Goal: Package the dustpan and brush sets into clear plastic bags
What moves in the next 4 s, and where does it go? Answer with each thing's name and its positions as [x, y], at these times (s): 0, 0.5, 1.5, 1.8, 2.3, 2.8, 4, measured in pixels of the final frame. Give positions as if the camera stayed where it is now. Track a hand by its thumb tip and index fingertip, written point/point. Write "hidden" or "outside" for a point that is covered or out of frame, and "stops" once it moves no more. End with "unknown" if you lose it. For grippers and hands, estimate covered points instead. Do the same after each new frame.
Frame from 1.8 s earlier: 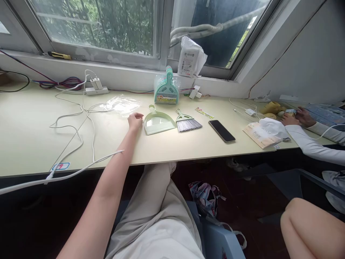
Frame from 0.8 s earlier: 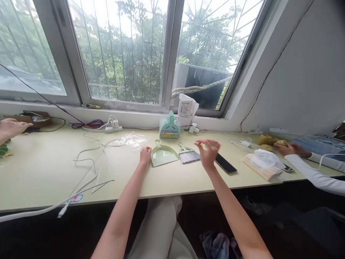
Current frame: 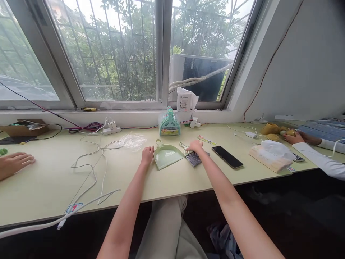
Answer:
light green dustpan: [167, 155] [169, 160] [173, 153] [173, 153] [174, 156] [166, 148] [159, 145]
small green hand brush: [192, 155] [178, 157] [174, 152] [174, 152] [176, 155] [166, 150] [159, 147]
colorful paper label strip: [206, 140] [206, 140] [206, 140] [206, 140] [206, 140] [206, 140] [190, 148]
left hand: [154, 147]/[154, 153] [163, 152]/[160, 160] [162, 156]/[168, 155] [161, 157]/[168, 157] [157, 151]/[162, 145] [162, 150]/[162, 147] [154, 146]/[152, 143]
right hand: [187, 150]/[191, 147] [173, 152]/[176, 151] [170, 152]/[169, 151] [171, 151]/[169, 151] [169, 152]/[170, 151] [174, 141]/[176, 138] [188, 146]/[188, 145]

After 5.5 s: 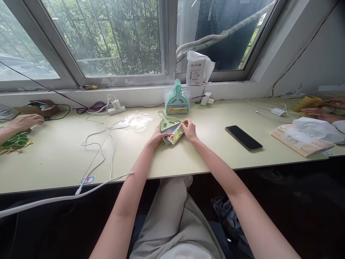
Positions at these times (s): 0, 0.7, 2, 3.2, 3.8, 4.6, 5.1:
light green dustpan: [170, 129] [171, 129] [171, 127] [167, 126] [168, 127] [163, 122] [166, 122]
small green hand brush: [170, 129] [172, 129] [171, 128] [168, 127] [169, 128] [164, 123] [166, 123]
colorful paper label strip: [177, 134] [175, 132] [173, 131] [170, 130] [170, 131] [165, 126] [168, 128]
left hand: [171, 134]/[165, 124] [169, 135]/[165, 124] [169, 134]/[164, 123] [166, 132]/[159, 123] [167, 132]/[161, 123] [161, 129]/[154, 121] [164, 130]/[156, 120]
right hand: [182, 122]/[183, 123] [183, 121]/[186, 121] [191, 119]/[196, 117] [197, 121]/[197, 117] [204, 187]/[206, 195] [177, 122]/[176, 120] [171, 129]/[173, 127]

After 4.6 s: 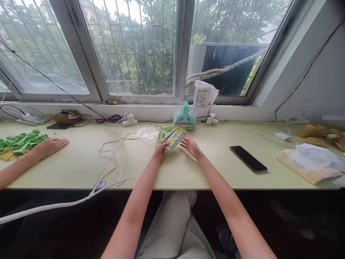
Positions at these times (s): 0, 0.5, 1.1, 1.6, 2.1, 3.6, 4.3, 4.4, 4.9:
light green dustpan: [171, 137] [174, 137] [175, 137] [184, 135] [183, 134] [183, 137] [184, 140] [184, 141] [180, 144]
small green hand brush: [172, 137] [175, 138] [176, 138] [184, 135] [184, 135] [184, 137] [185, 140] [184, 141] [180, 144]
colorful paper label strip: [174, 140] [176, 142] [178, 142] [186, 139] [185, 139] [186, 140] [187, 142] [186, 143] [183, 146]
clear plastic bag: [146, 134] [146, 134] [146, 134] [146, 134] [146, 134] [147, 134] [156, 134] [156, 135] [152, 144]
left hand: [170, 143]/[163, 135] [172, 144]/[165, 134] [170, 143]/[166, 134] [169, 144]/[166, 136] [170, 143]/[167, 137] [161, 143]/[162, 136] [161, 143]/[163, 136] [166, 145]/[168, 139] [160, 146]/[155, 139]
right hand: [185, 137]/[183, 135] [178, 143]/[180, 142] [180, 143]/[181, 142] [188, 141]/[189, 140] [188, 141]/[188, 140] [187, 141]/[188, 141] [189, 143]/[190, 142] [189, 143]/[190, 142] [186, 145]/[186, 144]

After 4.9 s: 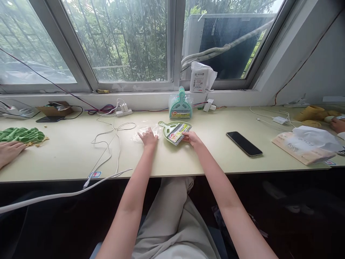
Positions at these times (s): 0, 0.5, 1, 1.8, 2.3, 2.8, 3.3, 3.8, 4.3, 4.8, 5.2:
light green dustpan: [175, 132] [174, 135] [177, 131] [176, 131] [171, 134] [175, 125] [174, 126] [173, 129] [173, 127] [176, 121] [171, 126]
small green hand brush: [176, 132] [174, 135] [178, 131] [177, 131] [171, 134] [175, 126] [174, 126] [173, 129] [174, 128] [177, 122] [172, 127]
colorful paper label strip: [179, 134] [179, 136] [182, 132] [181, 131] [176, 135] [178, 129] [178, 129] [177, 131] [177, 130] [179, 125] [175, 131]
clear plastic bag: [147, 133] [145, 133] [148, 130] [145, 130] [151, 122] [153, 110] [153, 113] [155, 118] [165, 121] [167, 114] [165, 117]
left hand: [156, 135]/[150, 128] [148, 135]/[148, 128] [150, 135]/[154, 128] [149, 134]/[151, 125] [158, 132]/[161, 125] [157, 125]/[148, 117] [151, 126]/[152, 121] [151, 126]/[154, 124] [163, 129]/[165, 128] [168, 129]/[172, 126] [162, 126]/[158, 120]
right hand: [182, 133]/[182, 131] [181, 135]/[180, 133] [184, 133]/[183, 131] [183, 132]/[182, 131] [177, 134]/[176, 133] [181, 129]/[181, 128] [180, 129]/[180, 128] [180, 131]/[179, 130] [179, 130]/[180, 128] [182, 127]/[186, 122] [177, 131]/[179, 126]

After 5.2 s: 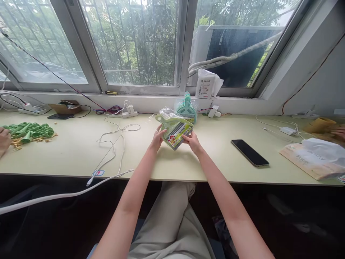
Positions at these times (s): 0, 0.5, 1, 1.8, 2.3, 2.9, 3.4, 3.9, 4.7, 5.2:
clear plastic bag: [171, 120] [174, 121] [178, 121] [179, 129] [177, 129] [177, 130] [182, 131] stops
left hand: [167, 130]/[164, 123] [175, 135]/[177, 130] [170, 129]/[173, 126] [176, 134]/[180, 134] [161, 124]/[170, 123] unknown

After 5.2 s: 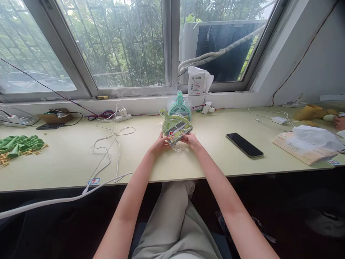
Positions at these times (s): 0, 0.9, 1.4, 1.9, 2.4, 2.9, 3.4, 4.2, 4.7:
light green dustpan: [176, 127] [176, 127] [176, 128] [175, 128] [173, 127] [168, 130] [169, 130] [173, 131] [175, 131]
small green hand brush: [176, 128] [176, 128] [176, 128] [176, 129] [174, 128] [169, 130] [170, 130] [174, 132] [175, 131]
colorful paper label strip: [178, 132] [178, 133] [178, 133] [178, 134] [176, 132] [170, 134] [171, 135] [175, 137] [176, 136]
clear plastic bag: [176, 130] [176, 131] [176, 131] [176, 132] [174, 131] [168, 132] [168, 132] [173, 132] [174, 131]
left hand: [171, 138]/[169, 131] [172, 138]/[168, 129] [171, 139]/[168, 130] [170, 139]/[167, 130] [167, 137]/[165, 130] [161, 136]/[163, 133] [163, 136]/[165, 133] [167, 141]/[170, 135] [166, 132]/[172, 134]

